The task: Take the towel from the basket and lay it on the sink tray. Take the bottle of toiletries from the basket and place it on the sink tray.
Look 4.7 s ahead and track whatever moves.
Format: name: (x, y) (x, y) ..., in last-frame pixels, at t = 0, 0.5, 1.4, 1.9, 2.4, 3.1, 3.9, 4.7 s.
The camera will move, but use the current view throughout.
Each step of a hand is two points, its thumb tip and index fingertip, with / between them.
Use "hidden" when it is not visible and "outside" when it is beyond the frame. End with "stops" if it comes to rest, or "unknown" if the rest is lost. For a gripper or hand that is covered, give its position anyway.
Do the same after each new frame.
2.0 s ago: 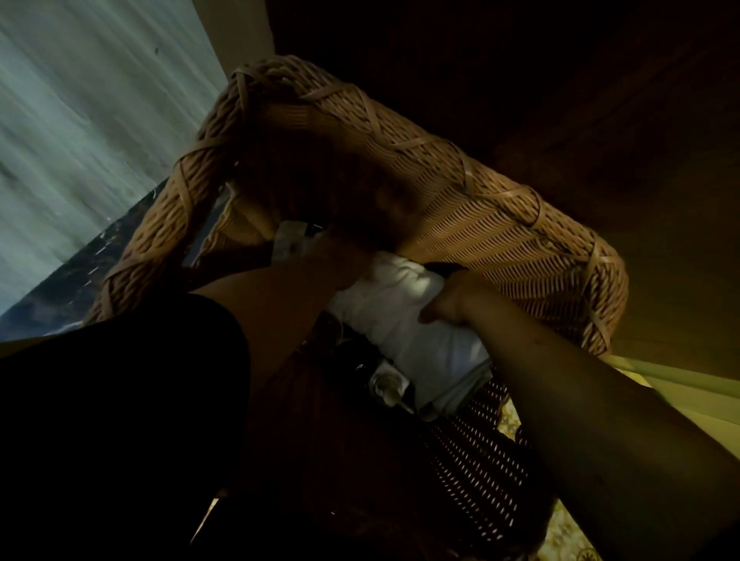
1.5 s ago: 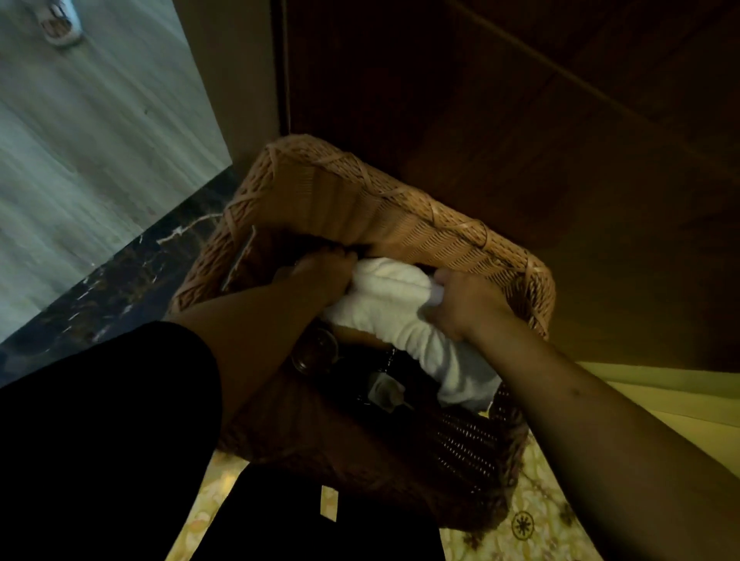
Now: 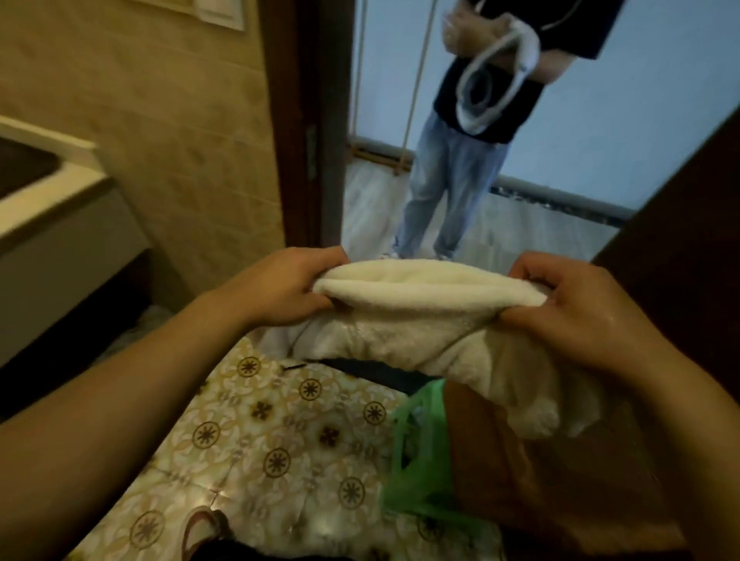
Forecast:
white towel: (428, 324) outside outside outside outside outside outside outside
left hand: (347, 306)/(353, 282) outside outside outside outside outside outside (136, 188)/(149, 184)
right hand: (495, 313)/(505, 300) (41, 270)/(43, 252) outside outside outside outside (2, 159)/outside (161, 201)/(176, 207)

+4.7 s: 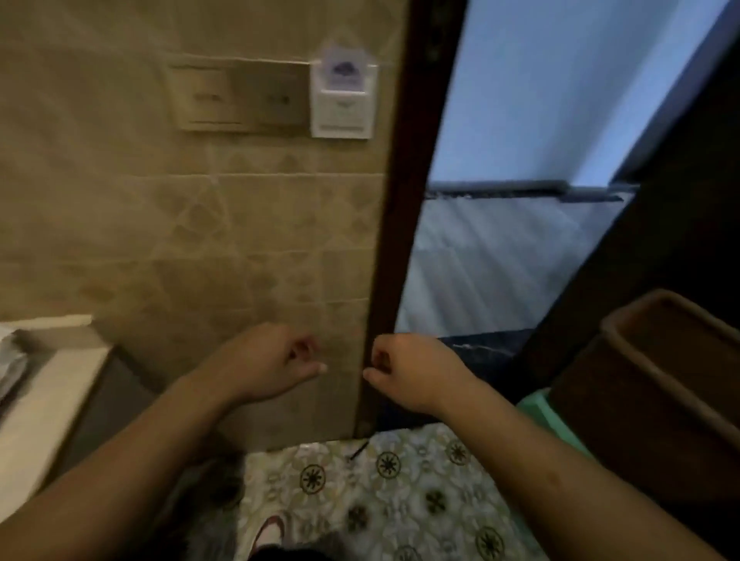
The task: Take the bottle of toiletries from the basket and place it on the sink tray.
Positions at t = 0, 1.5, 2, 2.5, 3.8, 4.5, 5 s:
dark pump bottle: hidden hidden hidden (712, 410) outside outside outside
white pump bottle: hidden (722, 421) (732, 420) outside (703, 380) outside outside
left hand: (326, 368)/(319, 353) (704, 391)/(697, 389) unknown
right hand: (363, 369)/(375, 367) outside unknown

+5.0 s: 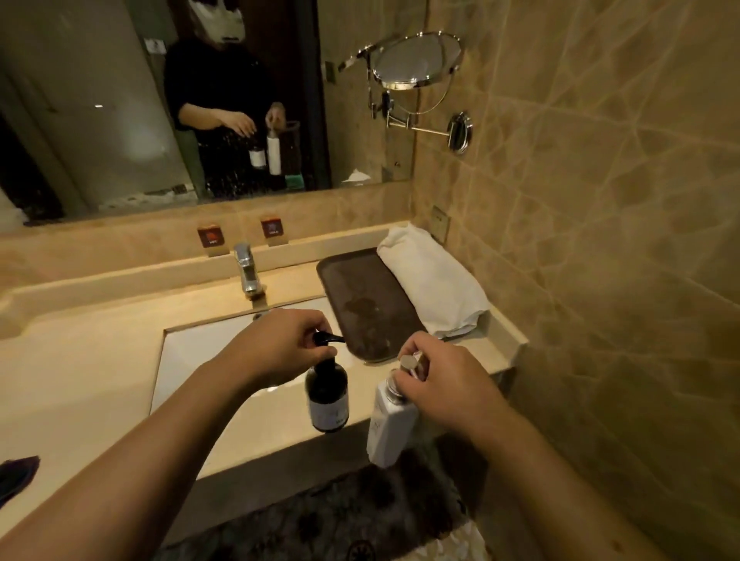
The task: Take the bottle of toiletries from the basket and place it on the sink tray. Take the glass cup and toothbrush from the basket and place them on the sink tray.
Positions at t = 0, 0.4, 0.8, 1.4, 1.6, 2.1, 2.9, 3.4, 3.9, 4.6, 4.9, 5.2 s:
dark pump bottle: (327, 393) (352, 282) (339, 252) (345, 243) (344, 247) stops
white pump bottle: (392, 421) (403, 307) (373, 275) (356, 259) stops
left hand: (336, 349)/(332, 340) (348, 251)/(344, 245) (343, 225)/(340, 220) (346, 222)/(346, 219) (346, 227)/(346, 224) (348, 229)/(343, 226) (400, 304)/(399, 297) outside unknown
right hand: (391, 372)/(403, 363) (403, 269)/(407, 263) (373, 239)/(376, 235) (353, 226)/(355, 224) (351, 225)/(354, 223) (351, 227)/(358, 218) (434, 317)/(446, 312) outside unknown

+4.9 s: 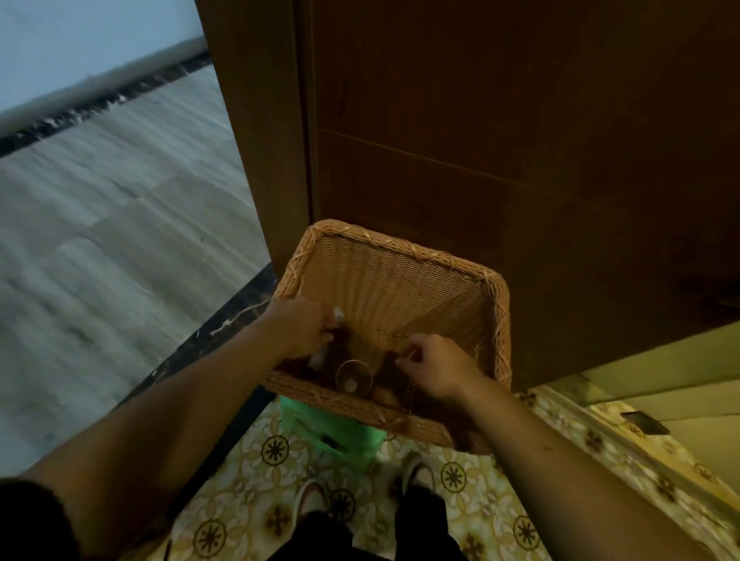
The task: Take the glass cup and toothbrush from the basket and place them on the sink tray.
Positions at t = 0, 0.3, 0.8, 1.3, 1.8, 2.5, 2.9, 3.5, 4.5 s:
clear glass cup: (354, 378) (354, 378) (367, 354) (381, 326) (425, 313) outside hidden hidden hidden
toothbrush in white packet: (326, 339) (331, 331) (338, 320) (357, 285) (343, 282) outside hidden hidden hidden
left hand: (335, 331)/(330, 330) (334, 323)/(330, 317) (348, 324)/(344, 315) (361, 321)/(357, 326) (373, 342)/(364, 334) unknown
right hand: (397, 358)/(400, 359) (380, 346)/(382, 344) (367, 363)/(367, 361) (386, 314)/(392, 319) (423, 289)/(430, 293) outside unknown

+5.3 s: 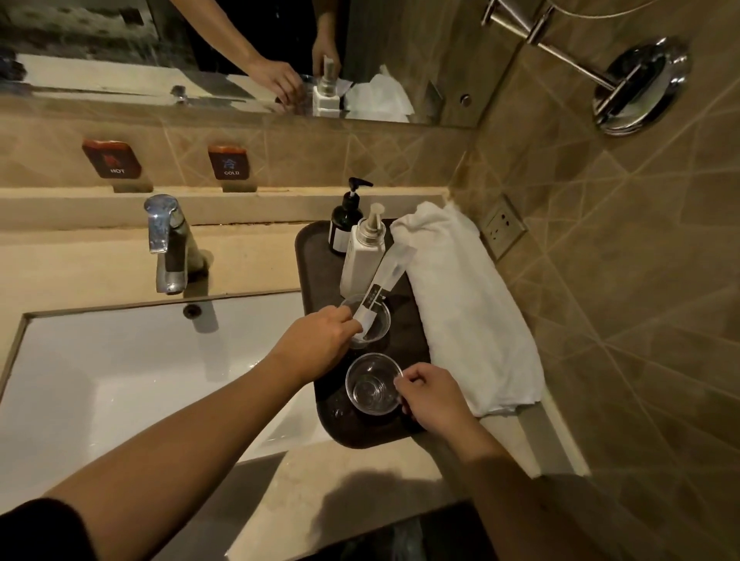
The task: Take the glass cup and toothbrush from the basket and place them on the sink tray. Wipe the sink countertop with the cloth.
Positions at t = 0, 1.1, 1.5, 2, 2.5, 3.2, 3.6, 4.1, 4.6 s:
left hand: (353, 345)/(362, 327) outside/(165, 557) outside unknown
right hand: (398, 377)/(395, 386) (344, 475)/(344, 444) outside outside outside outside outside outside outside

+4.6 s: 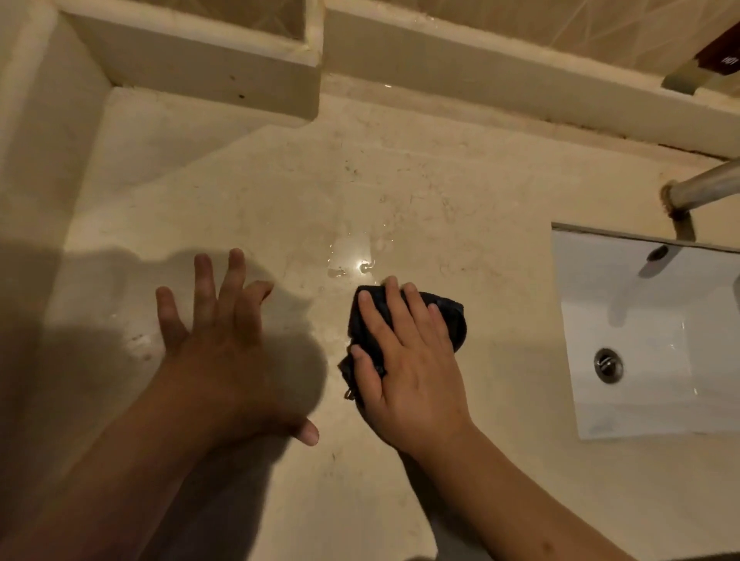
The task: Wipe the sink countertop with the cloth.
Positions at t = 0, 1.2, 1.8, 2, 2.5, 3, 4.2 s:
dark cloth: (401, 335) (337, 288) (505, 323) (443, 314) (306, 246) (520, 258) (534, 238)
left hand: (330, 441)/(265, 284) (305, 432)/(246, 239) (299, 358)/(228, 195) (294, 363)/(219, 191) unknown
right hand: (361, 346)/(369, 292) (297, 308)/(292, 257) (465, 320)/(480, 278) (400, 318)/(412, 271) (264, 261)/(256, 215) (487, 246)/(493, 214) (510, 220)/(523, 194)

